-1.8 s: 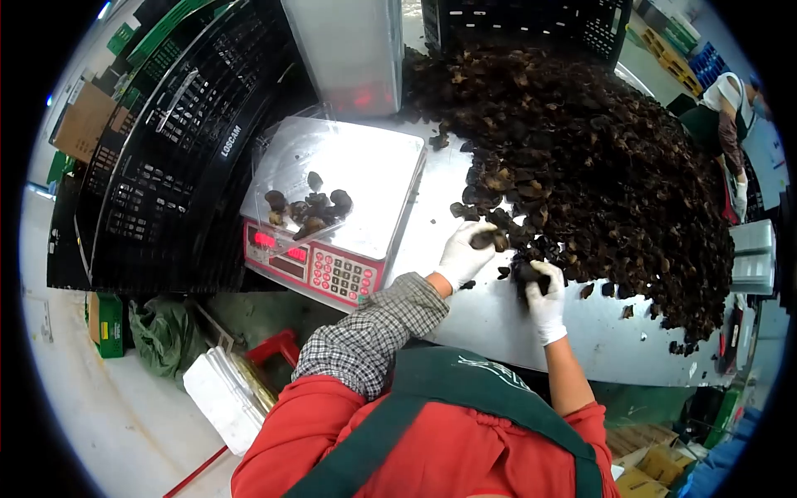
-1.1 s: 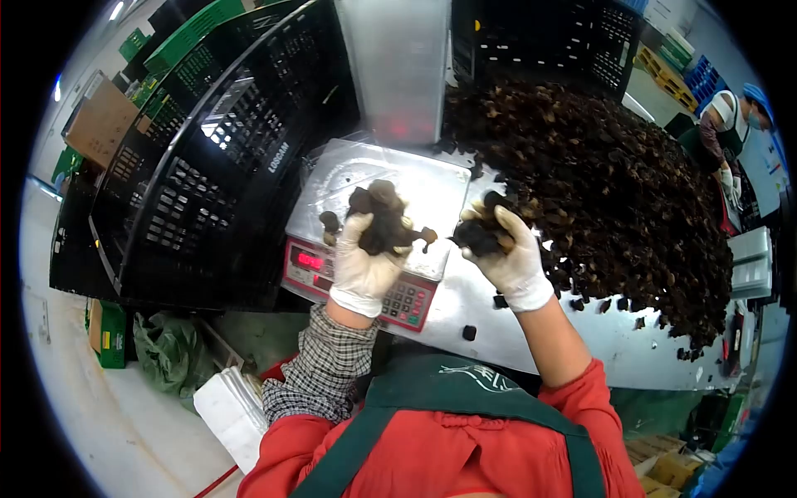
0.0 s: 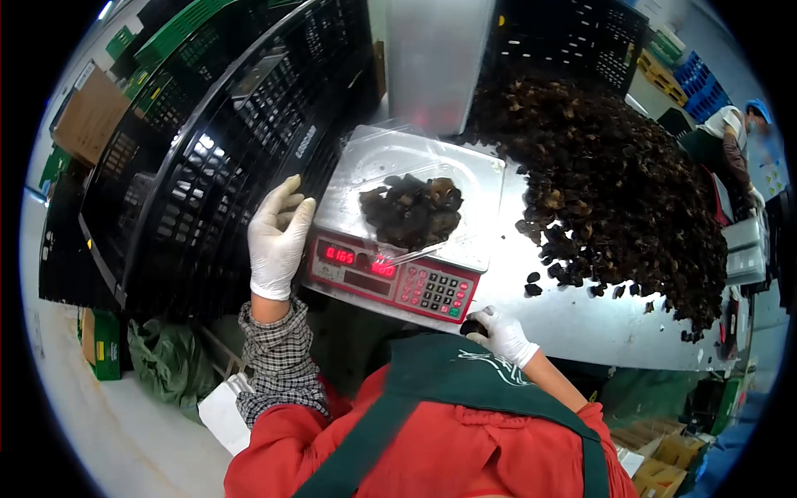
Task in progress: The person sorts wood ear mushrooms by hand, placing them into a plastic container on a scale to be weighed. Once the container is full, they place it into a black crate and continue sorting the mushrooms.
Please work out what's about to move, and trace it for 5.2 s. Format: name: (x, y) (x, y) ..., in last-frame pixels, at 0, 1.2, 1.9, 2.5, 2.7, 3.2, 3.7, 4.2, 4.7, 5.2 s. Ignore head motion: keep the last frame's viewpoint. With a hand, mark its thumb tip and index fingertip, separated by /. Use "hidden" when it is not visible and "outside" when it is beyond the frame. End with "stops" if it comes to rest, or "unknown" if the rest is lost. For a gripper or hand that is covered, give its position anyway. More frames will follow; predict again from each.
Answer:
clear plastic clamshell container: (411, 205) (408, 195) (403, 199) (416, 199) (417, 178) (115, 77) hidden hidden hidden hidden
clear plastic clamshell container: hidden hidden hidden hidden hidden hidden hidden hidden outside (397, 190)
left hand: (310, 201)/(298, 179) (369, 214)/(360, 182) (343, 222)/(356, 223) (370, 231)/(368, 231) (356, 243)/(348, 241) (80, 94)/(71, 110) (180, 4)/outside outside outside (375, 250)/(377, 247)
right hand: (471, 336)/(471, 323) (457, 191)/(452, 169) (456, 192)/(446, 179) (467, 230)/(470, 228) (477, 222)/(479, 215) (455, 125)/(447, 89) (558, 316)/(559, 313) (548, 317)/(550, 319) (548, 317)/(550, 316) (582, 274)/(582, 271)

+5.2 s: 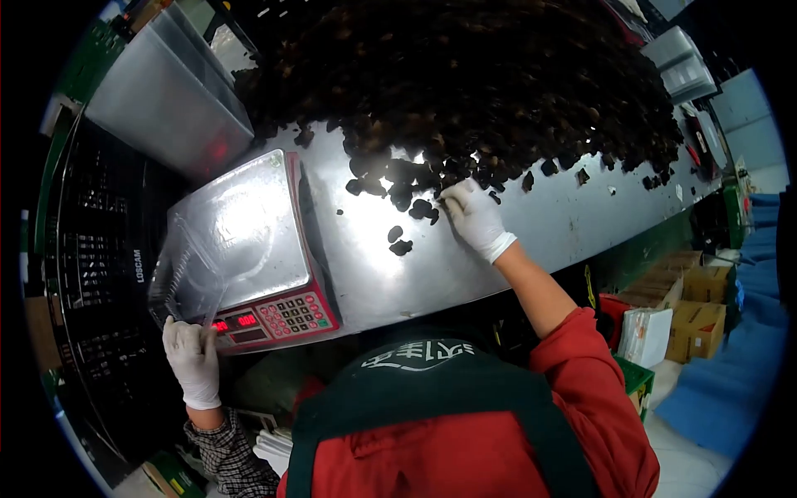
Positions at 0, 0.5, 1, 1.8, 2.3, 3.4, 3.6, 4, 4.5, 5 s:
clear plastic clamshell container: (199, 264) (216, 271) stops
dark wood ear mushroom piece: hidden (425, 207) (358, 222) (365, 272) (374, 311) (396, 256) (395, 236) hidden hidden hidden
small wood ear mushroom piece: (446, 199) (506, 220) hidden hidden hidden hidden hidden hidden hidden hidden
left hand: (208, 331)/(200, 335) (422, 227)/(419, 207) (349, 215)/(357, 207) (359, 267)/(360, 259) (369, 300)/(373, 294) (402, 252)/(400, 243) (405, 232)/(401, 220) (409, 236)/(399, 210) (409, 262)/(365, 224) (411, 262)/(352, 226)
right hand: (448, 201)/(447, 196) (511, 208)/(505, 210) (464, 243)/(462, 236) (412, 264)/(405, 237) (368, 261)/(375, 219) (500, 207)/(504, 197) (607, 268)/(611, 256) (406, 177)/(398, 153) (386, 163)/(370, 149) (404, 233)/(381, 220)

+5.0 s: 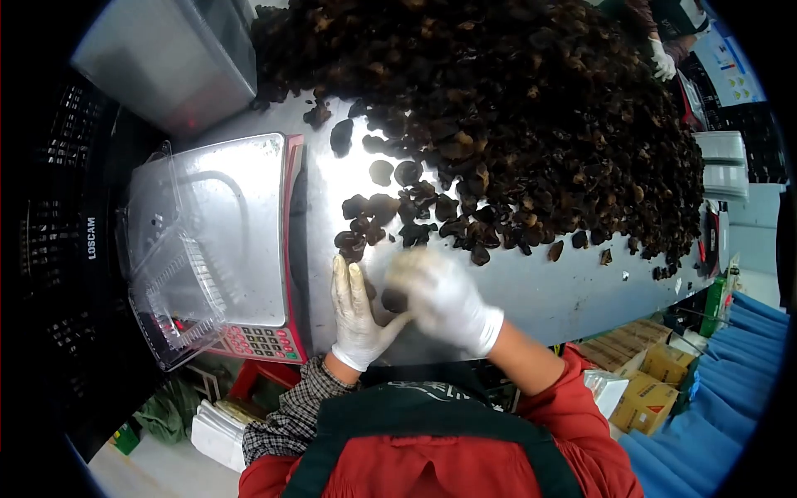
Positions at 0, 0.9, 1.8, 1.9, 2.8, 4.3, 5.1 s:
left hand: (408, 312)/(353, 264) (409, 310)/(363, 262) (363, 259)/(360, 252) (360, 275)/(357, 268) (387, 220)/(386, 216) (561, 351)/(566, 345) (365, 288)/(355, 267)
right hand: (415, 293)/(393, 274) (401, 199)/(403, 191) (584, 317)/(581, 313) (549, 283)/(541, 280) (583, 373)/(590, 362) (608, 373)/(610, 369) (397, 245)/(389, 234)

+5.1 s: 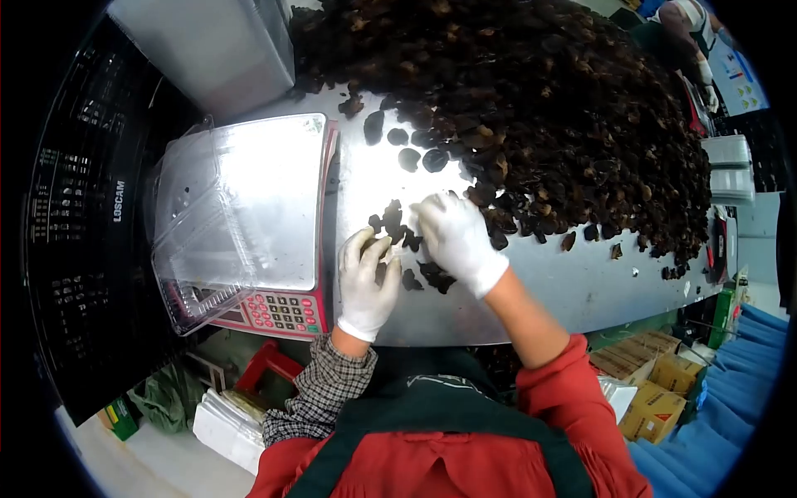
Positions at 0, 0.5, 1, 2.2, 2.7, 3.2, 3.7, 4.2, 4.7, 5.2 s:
bunch of wood ear mushrooms: (408, 247) (408, 247) (421, 257) (420, 260) (418, 275) (431, 274) (444, 266) (176, 261) (228, 246) (228, 246)
left hand: (392, 262)/(384, 241) (398, 235)/(385, 211) (375, 245)/(384, 243) (428, 273)/(387, 221) (433, 299)/(414, 236) (435, 304)/(412, 232) (428, 270)/(443, 243) (183, 260)/(175, 223) (200, 259)/(197, 227) (452, 231)/(436, 187)
right hand: (424, 222)/(417, 211) (433, 203)/(441, 207) (500, 312)/(498, 305) (540, 302)/(545, 301) (437, 273)/(421, 249) (460, 269)/(459, 245) (447, 285)/(441, 244) (211, 281)/(190, 230) (424, 247)/(417, 212) (478, 243)/(484, 207)

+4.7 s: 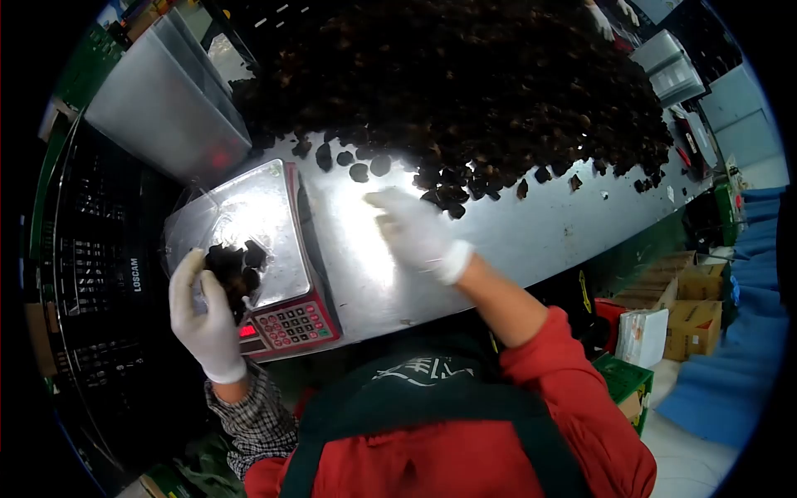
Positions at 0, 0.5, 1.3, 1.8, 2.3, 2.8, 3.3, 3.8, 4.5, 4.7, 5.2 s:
left hand: (214, 276)/(207, 253) (412, 217)/(386, 186) (450, 231)/(436, 193) (456, 238)/(455, 210) (438, 193)/(443, 173) (439, 184)/(442, 172) (441, 184)/(442, 172) (443, 185)/(441, 174) (440, 182)/(439, 157) (459, 183)/(458, 153) (429, 240)/(428, 220)
right hand: (377, 225)/(363, 201) (435, 217)/(428, 186) (463, 230)/(455, 204) (471, 207)/(465, 188) (471, 196)/(471, 185) (478, 198)/(472, 185) (484, 266)/(473, 246) (474, 289)/(495, 254) (582, 269)/(604, 257) (497, 252)/(520, 220) (495, 230)/(506, 194)

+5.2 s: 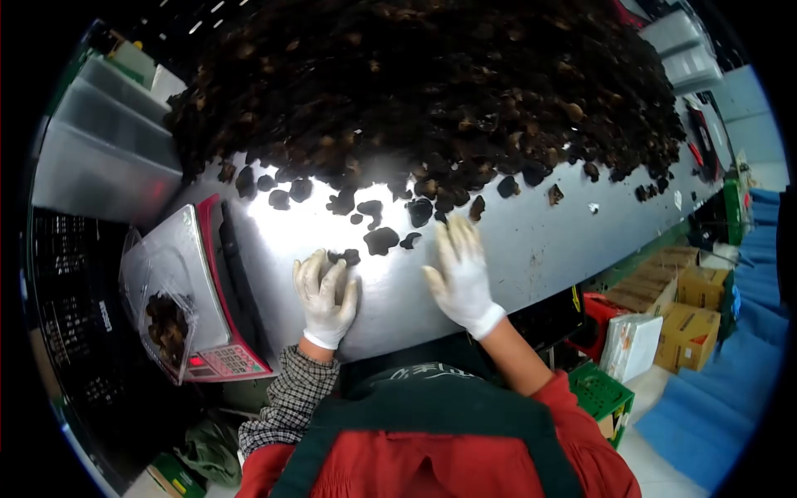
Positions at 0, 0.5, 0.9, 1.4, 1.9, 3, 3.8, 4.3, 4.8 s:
small wood ear mushroom scrap: hidden hidden hidden hidden hidden (442, 220) (459, 211) (499, 251) hidden
left hand: (350, 280)/(343, 261) (331, 272)/(315, 245) (350, 334)/(306, 295) (357, 286)/(310, 241) (357, 288)/(315, 243) (355, 286)/(317, 244) (352, 284)/(316, 243) (352, 284)/(316, 244) (352, 286)/(303, 242)
right hand: (430, 269)/(444, 224) (375, 246)/(372, 208) (365, 302)/(346, 280) (407, 236)/(392, 210) (425, 273)/(405, 244) (475, 333)/(504, 299) (457, 215)/(455, 213) (505, 252)/(500, 259) (374, 162)/(354, 121)

